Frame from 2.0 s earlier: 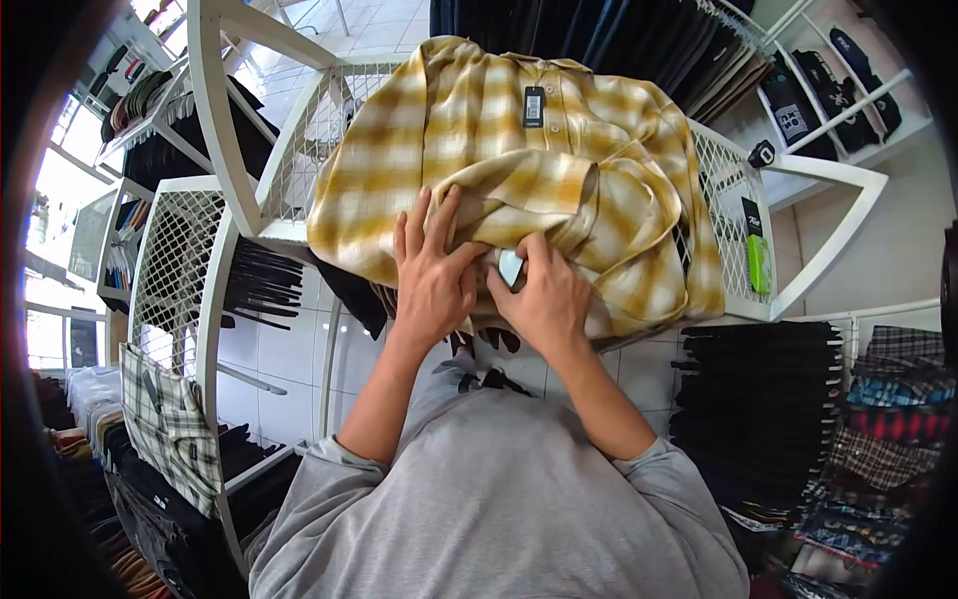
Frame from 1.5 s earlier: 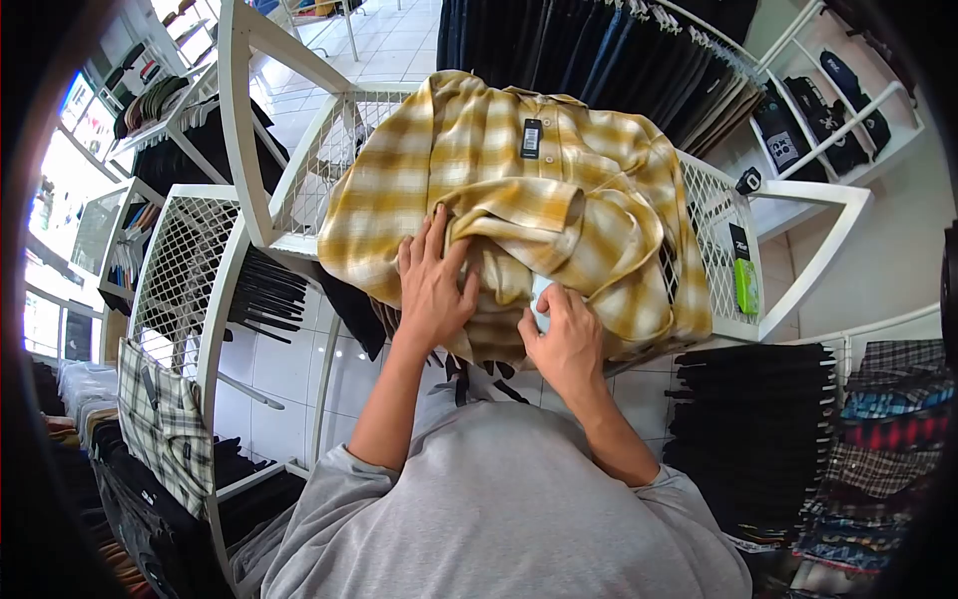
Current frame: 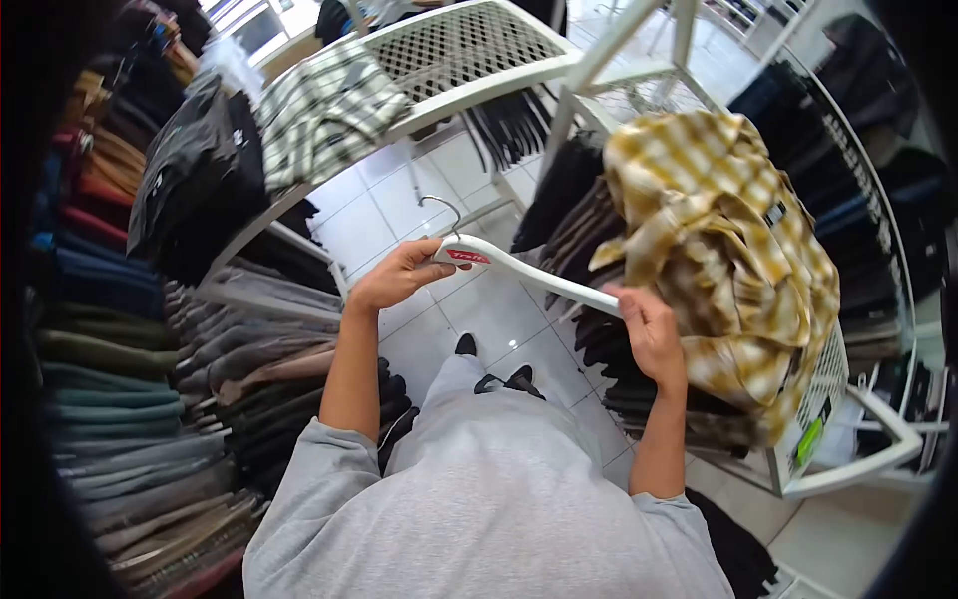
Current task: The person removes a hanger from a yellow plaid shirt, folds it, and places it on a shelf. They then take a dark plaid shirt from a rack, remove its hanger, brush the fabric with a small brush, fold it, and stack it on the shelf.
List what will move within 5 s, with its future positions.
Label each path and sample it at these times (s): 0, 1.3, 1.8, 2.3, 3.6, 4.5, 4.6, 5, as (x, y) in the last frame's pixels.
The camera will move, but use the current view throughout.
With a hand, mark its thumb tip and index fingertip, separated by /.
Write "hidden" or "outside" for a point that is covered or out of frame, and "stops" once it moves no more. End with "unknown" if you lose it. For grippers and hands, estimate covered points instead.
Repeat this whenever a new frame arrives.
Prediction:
yellow plaid shirt: (721, 270) (721, 270) (721, 270) (721, 270) (721, 270) (707, 274) (699, 273) (724, 251)
white clothes hanger: (486, 255) (377, 178) (403, 157) (443, 137) hidden hidden hidden hidden
left hand: (452, 274)/(466, 259) (399, 195)/(390, 179) (424, 172)/(418, 161) (458, 155)/(453, 143) (567, 206)/(573, 200) (767, 143)/(752, 130) (759, 144)/(738, 135) (785, 129)/(777, 126)
right hand: (622, 299)/(613, 281) (400, 208)/(405, 193) (423, 180)/(425, 173) (457, 162)/(456, 158) (626, 269)/(634, 258) (834, 256)/(832, 265) (827, 252)/(821, 267) (842, 244)/(841, 252)

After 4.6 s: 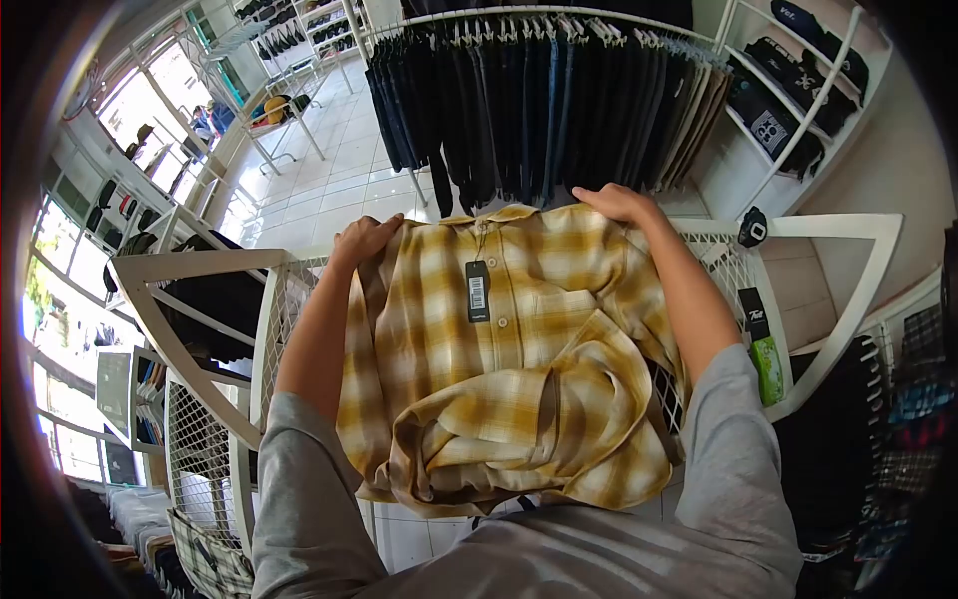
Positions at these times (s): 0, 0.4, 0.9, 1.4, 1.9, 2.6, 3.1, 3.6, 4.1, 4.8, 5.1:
yellow plaid shirt: (512, 352) (500, 330) (471, 527) outside outside (592, 598) outside outside (467, 596) (366, 556) (441, 595)
left hand: (397, 221)/(379, 235) (375, 203)/(370, 206) (139, 567)/(122, 539) unknown
right hand: (577, 193)/(591, 203) (576, 179)/(587, 180) (881, 527)/(909, 471) unknown

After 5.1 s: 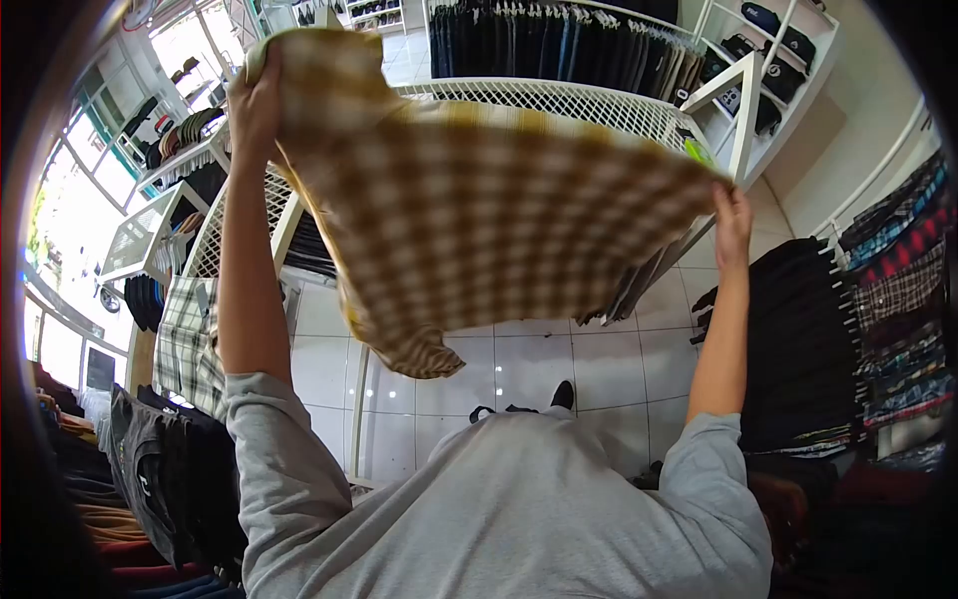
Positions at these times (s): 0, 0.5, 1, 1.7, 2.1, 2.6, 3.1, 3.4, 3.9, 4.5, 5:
yellow plaid shirt: (479, 217) (492, 184) (512, 56) (521, 142) (515, 105) (505, 131) (474, 143) (458, 122) (484, 126) (492, 119) (515, 139)
left hand: (273, 44)/(282, 49) (262, 106)/(257, 97) outside (430, 53)/(426, 53) (427, 26)/(425, 32) (416, 122)/(407, 122) (418, 127)/(404, 129) (412, 124)/(403, 124) (416, 127)/(411, 125) (413, 126)/(413, 122) (423, 86)/(416, 94)
right hand: (715, 182)/(709, 175) (743, 164)/(739, 165) (747, 82)/(748, 83) (615, 78)/(620, 81) (636, 69)/(637, 68) (634, 113)/(629, 100) (400, 77)/(417, 66) (424, 20)/(427, 20) (537, 99)/(549, 75) (552, 46)/(557, 43) (643, 112)/(649, 120)

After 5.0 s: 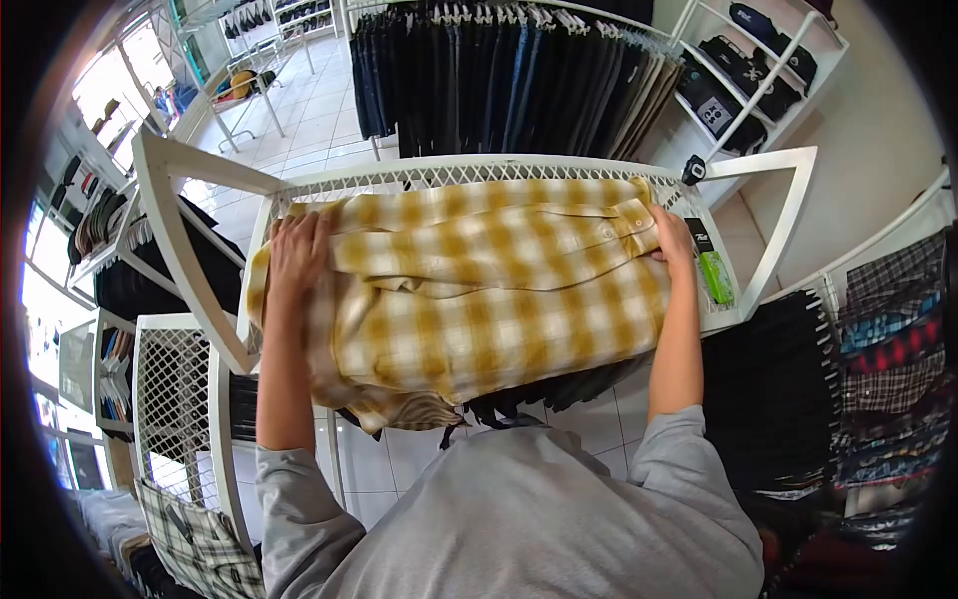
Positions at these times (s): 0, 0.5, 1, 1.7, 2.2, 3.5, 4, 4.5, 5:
yellow plaid shirt: (472, 292) (476, 283) (484, 276) (475, 283) (475, 250) (452, 272) (454, 285) (460, 313) (471, 255)
left hand: (323, 217)/(317, 226) (315, 206)/(303, 201) (308, 212)/(291, 198) (302, 202)/(291, 207) (228, 175)/(213, 194) (325, 334)/(293, 315) (391, 437)/(396, 430) (290, 439)/(305, 420) (249, 236)/(279, 218)
right hand: (648, 210)/(651, 212) (643, 182)/(659, 181) (653, 164)/(653, 180) (628, 194)/(639, 193) (701, 155)/(702, 160) (553, 307)/(558, 282) (508, 385)/(500, 358) (654, 350)/(663, 339) (703, 217)/(702, 206)

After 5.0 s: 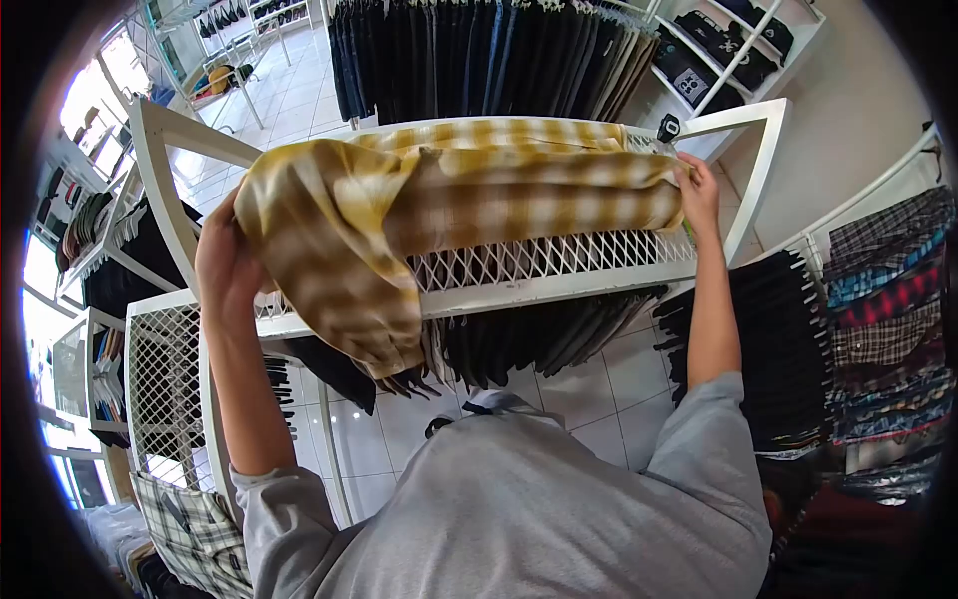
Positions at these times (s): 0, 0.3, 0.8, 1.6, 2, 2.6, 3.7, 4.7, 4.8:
yellow plaid shirt: (457, 202) (467, 200) (477, 194) (443, 191) (421, 207) (442, 213) (500, 183) (494, 183) (476, 176)
left hand: (244, 186)/(273, 167) (287, 146)/(320, 156) (506, 254)/(495, 210) (353, 306)/(342, 309) (394, 358)/(393, 347) (412, 347)/(426, 326) (487, 219)/(467, 200) (632, 164)/(623, 163) (582, 139)/(576, 143)
right hand: (679, 164)/(677, 154) (643, 153)/(656, 138) (657, 221)/(666, 224) (512, 280)/(521, 271) (435, 378)/(444, 331) (616, 268)/(606, 234) (634, 144)/(643, 128) (602, 91)/(594, 90) (588, 58)/(577, 61)

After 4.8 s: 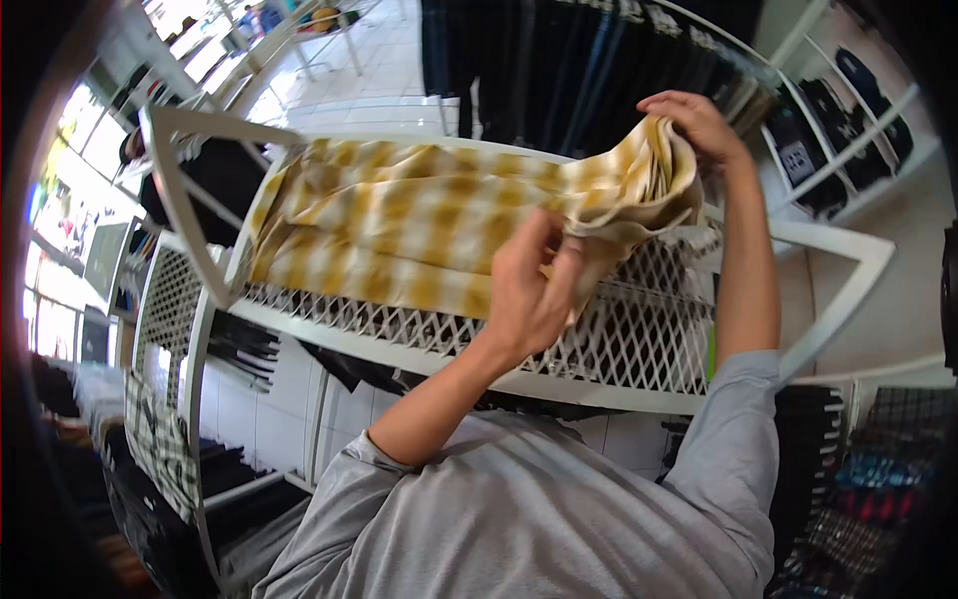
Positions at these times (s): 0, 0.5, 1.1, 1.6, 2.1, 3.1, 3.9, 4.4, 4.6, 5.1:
yellow plaid shirt: (472, 225) (339, 204) (354, 229) (354, 224) (339, 94) (463, 343) (518, 296) (527, 339) (538, 368) (540, 424)
left hand: (569, 238)/(564, 238) (206, 234)/(214, 236) (248, 266)/(242, 261) (256, 258)/(241, 251) (112, 159)/(90, 129) (430, 441)/(414, 450) (395, 362)/(372, 333) (412, 425)/(420, 425) (393, 380)/(433, 375) (433, 409)/(464, 390)
right hand: (651, 106)/(639, 106) (333, 57)/(338, 52) (319, 138)/(334, 130) (303, 127)/(321, 119) outside (534, 430)/(519, 422) (694, 297)/(687, 276) (578, 419)/(567, 401) (591, 443)/(580, 416) (642, 413)/(619, 396)

